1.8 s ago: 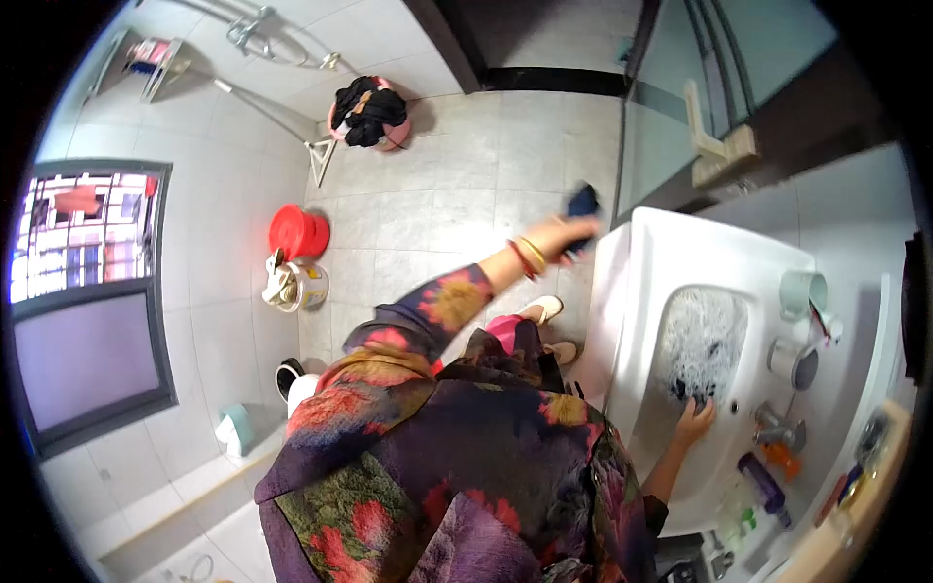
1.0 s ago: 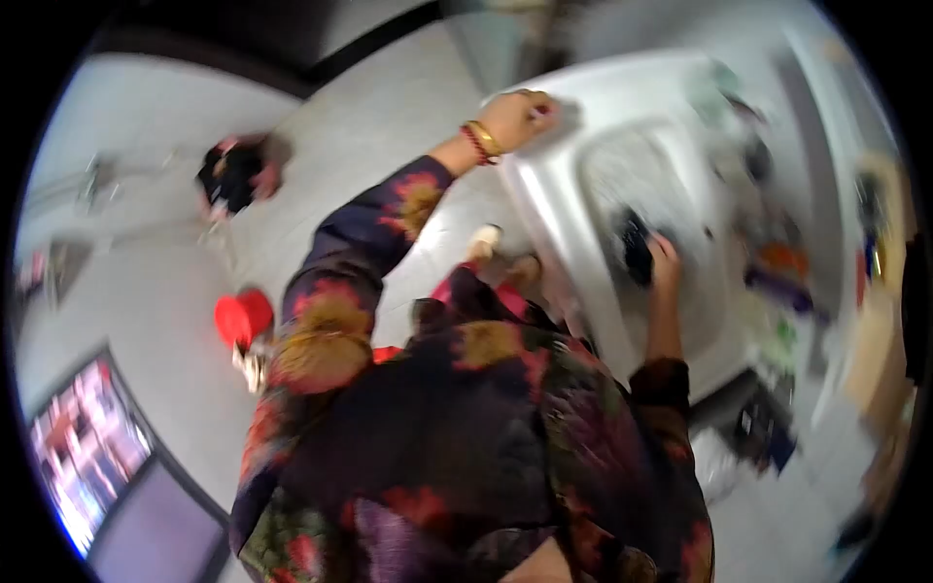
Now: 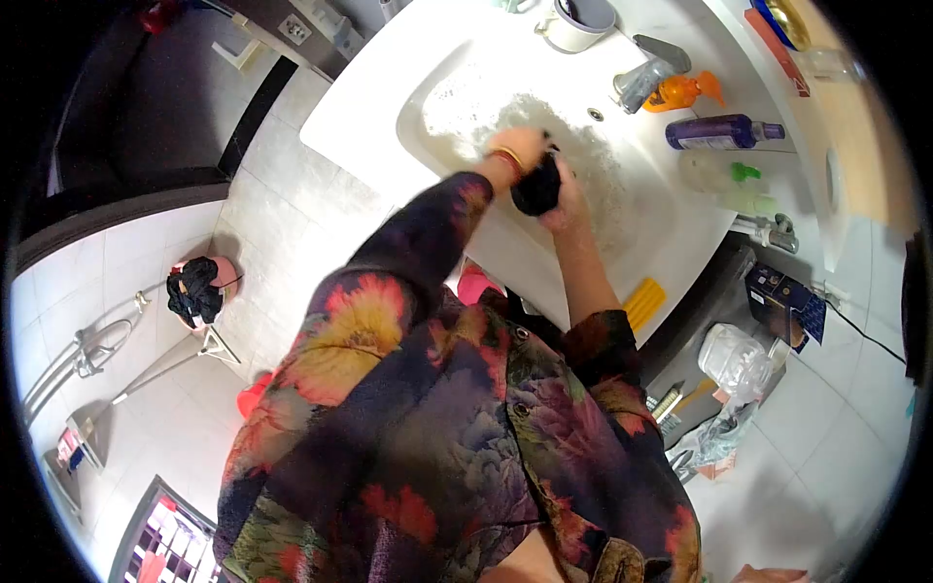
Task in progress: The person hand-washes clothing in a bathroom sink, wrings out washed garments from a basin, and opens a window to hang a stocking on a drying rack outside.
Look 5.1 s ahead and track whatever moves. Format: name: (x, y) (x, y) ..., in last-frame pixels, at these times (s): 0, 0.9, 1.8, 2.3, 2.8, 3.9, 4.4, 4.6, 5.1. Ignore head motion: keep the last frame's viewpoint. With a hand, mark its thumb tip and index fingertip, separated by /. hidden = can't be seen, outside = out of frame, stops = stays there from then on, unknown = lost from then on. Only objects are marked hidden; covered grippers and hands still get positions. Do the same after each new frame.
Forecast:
dark underwear with grey lining: (536, 184) (527, 169) (563, 196) (551, 166) (505, 145) (364, 82) (374, 100) (383, 99) (383, 99)
left hand: (551, 142)/(537, 144) (484, 140)/(485, 128) (530, 141)/(527, 141) (488, 98)/(495, 103) (473, 94)/(489, 87) (300, 103)/(296, 68) (316, 126)/(310, 110) stops
right hand: (560, 154)/(538, 149) (601, 195)/(599, 192) (604, 213)/(605, 204) (640, 197)/(641, 188) (534, 181)/(530, 177) (453, 90)/(443, 84) (519, 140)/(513, 128) (683, 210)/(678, 197) (763, 382)/(759, 384)

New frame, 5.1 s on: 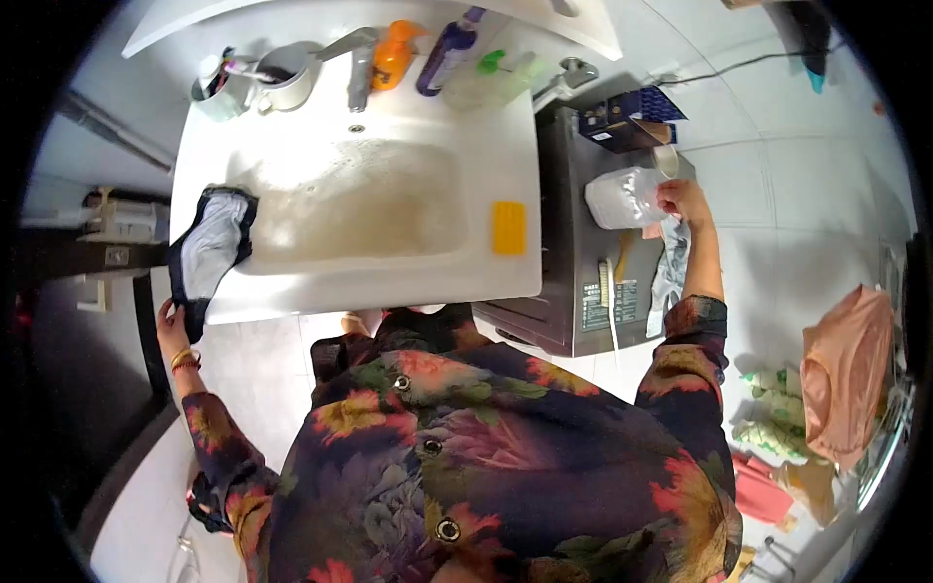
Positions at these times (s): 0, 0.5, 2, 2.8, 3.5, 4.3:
dark underwear with grey lining: (211, 251) (209, 252) (198, 259) (174, 278) (175, 279) (176, 266)
small white soap piece: hidden hidden (228, 188) (157, 226) hidden hidden
left hand: (179, 306)/(171, 299) (181, 304)/(172, 300) (178, 315)/(166, 307) (189, 322)/(188, 312) (199, 316)/(195, 305) (194, 310)/(193, 305)
right hand: (660, 190)/(659, 194) (637, 212)/(634, 212) (222, 203)/(228, 189) (175, 247)/(158, 233) (184, 265)/(175, 263) (193, 261)/(190, 253)

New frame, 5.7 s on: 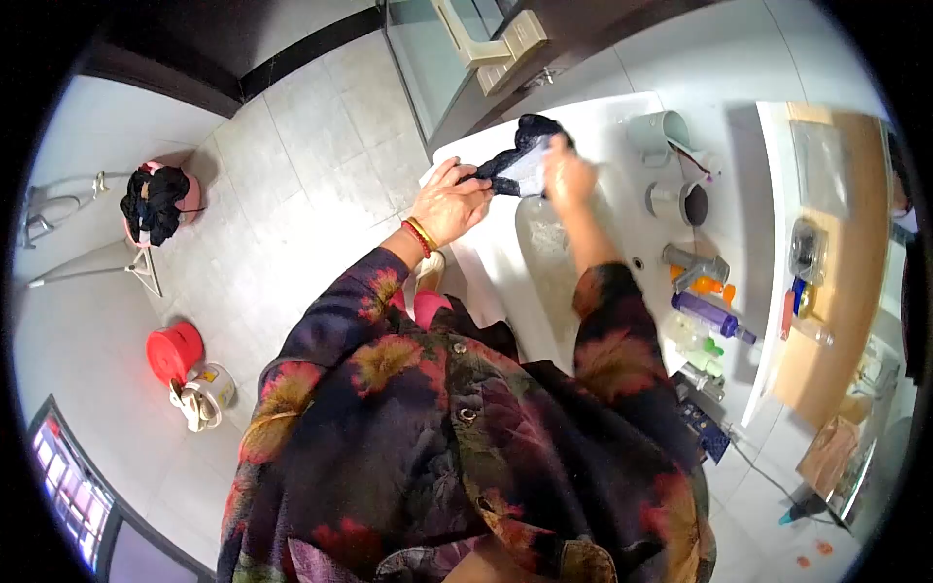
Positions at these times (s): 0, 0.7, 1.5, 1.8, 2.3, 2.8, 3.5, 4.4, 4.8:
dark underwear with grey lining: (519, 160) (528, 163) (512, 161) (530, 164) (520, 156) (522, 155) (522, 162) (528, 164) (551, 166)
left hand: (483, 200)/(487, 192) (481, 206)/(494, 193) (483, 205)/(493, 194) (484, 203)/(494, 194) (484, 202)/(496, 194) (489, 199)/(497, 188) (485, 203)/(498, 192) (494, 199)/(506, 191) (502, 208)/(513, 183)
right hand: (549, 151)/(554, 145) (570, 139)/(574, 141) (539, 163)/(547, 164) (567, 141)/(573, 145) (530, 169)/(537, 165) (531, 157)/(539, 156) (548, 148)/(553, 150) (554, 161)/(561, 157) (591, 150)/(589, 145)

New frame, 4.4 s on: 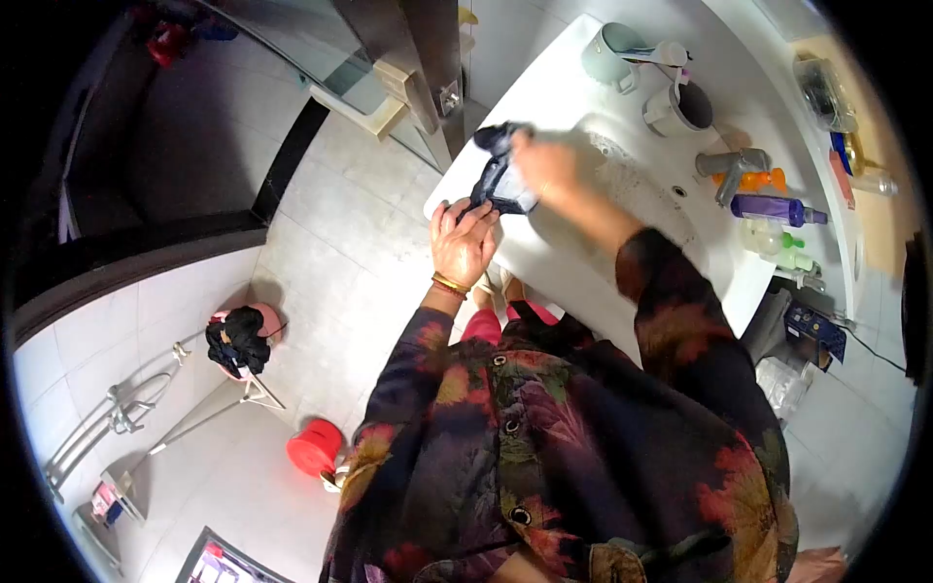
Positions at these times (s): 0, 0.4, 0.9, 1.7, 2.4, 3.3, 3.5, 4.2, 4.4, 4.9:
dark underwear with grey lining: (504, 172) (525, 160) (585, 214) (654, 231) (664, 242) (668, 259) (678, 249) (635, 233) (643, 237) (669, 241)
left hand: (490, 226)/(496, 212) (501, 231)/(496, 203) (547, 192)/(550, 188) (637, 223)/(636, 197) (709, 283)/(693, 278) (675, 259)/(671, 244) (712, 292)/(706, 273) (603, 230)/(599, 213) (611, 221)/(599, 216) (702, 276)/(684, 264)
right hand: (529, 152)/(534, 143) (556, 117)/(554, 112) (646, 216)/(625, 198) (668, 240)/(673, 238) (683, 246)/(666, 227) (695, 239)/(669, 232) (693, 249)/(678, 233) (651, 261)/(653, 258) (673, 247)/(661, 246) (675, 240)/(664, 230)

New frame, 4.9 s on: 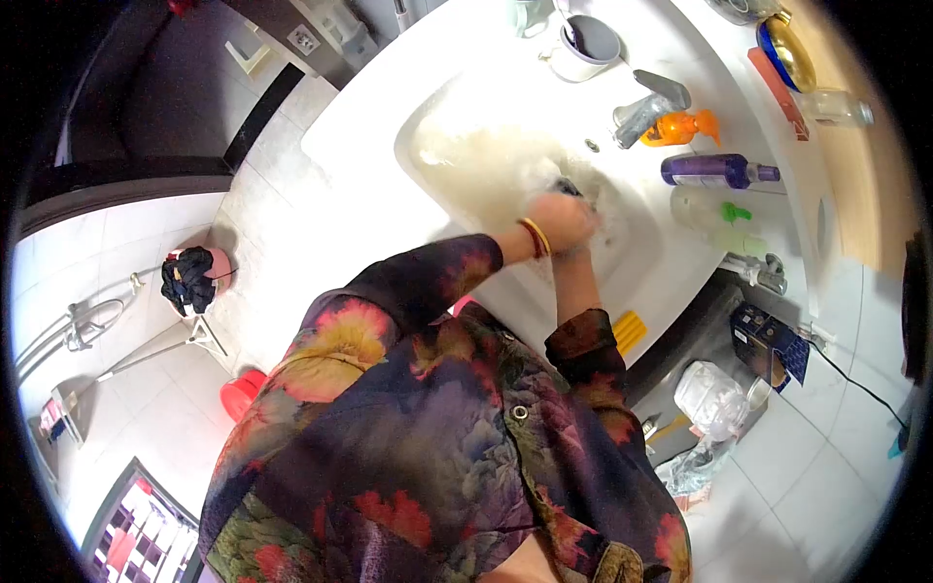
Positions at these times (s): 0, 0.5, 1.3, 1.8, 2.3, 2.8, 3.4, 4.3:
dark underwear with grey lining: (563, 191) (537, 175) (555, 224) (539, 210) (555, 219) (558, 185) (574, 203) (572, 238)
left hand: (596, 230)/(578, 216) (484, 156)/(484, 151) (528, 207)/(523, 205) (509, 182)/(503, 175) (530, 161)/(522, 167) (568, 147)/(578, 163) (571, 262)/(564, 256) (578, 208)/(593, 190)
right hand: (578, 195)/(563, 182) (561, 229)/(559, 222) (579, 228)/(572, 227) (562, 237)/(562, 245) (597, 234)/(607, 230) (599, 195)/(591, 196) (591, 238)/(583, 235) (578, 248)/(586, 238)

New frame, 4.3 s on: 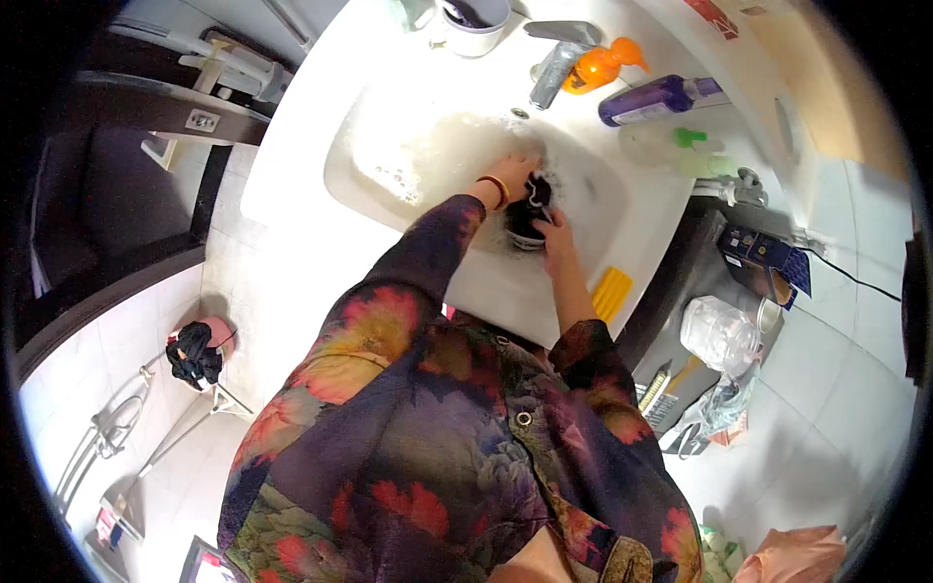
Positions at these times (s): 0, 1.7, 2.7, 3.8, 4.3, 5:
dark underwear with grey lining: (529, 211) (499, 187) (510, 196) (465, 182) (485, 165) (450, 181)
left hand: (526, 180)/(535, 157) (493, 193)/(496, 186) (425, 160)/(424, 159) (415, 165)/(412, 165) (369, 72)/(380, 67) (390, 125)/(391, 120)
right hand: (537, 219)/(543, 207) (532, 207)/(529, 202) (606, 214)/(601, 207) (526, 214)/(531, 211) (650, 194)/(649, 180) (517, 232)/(527, 229)

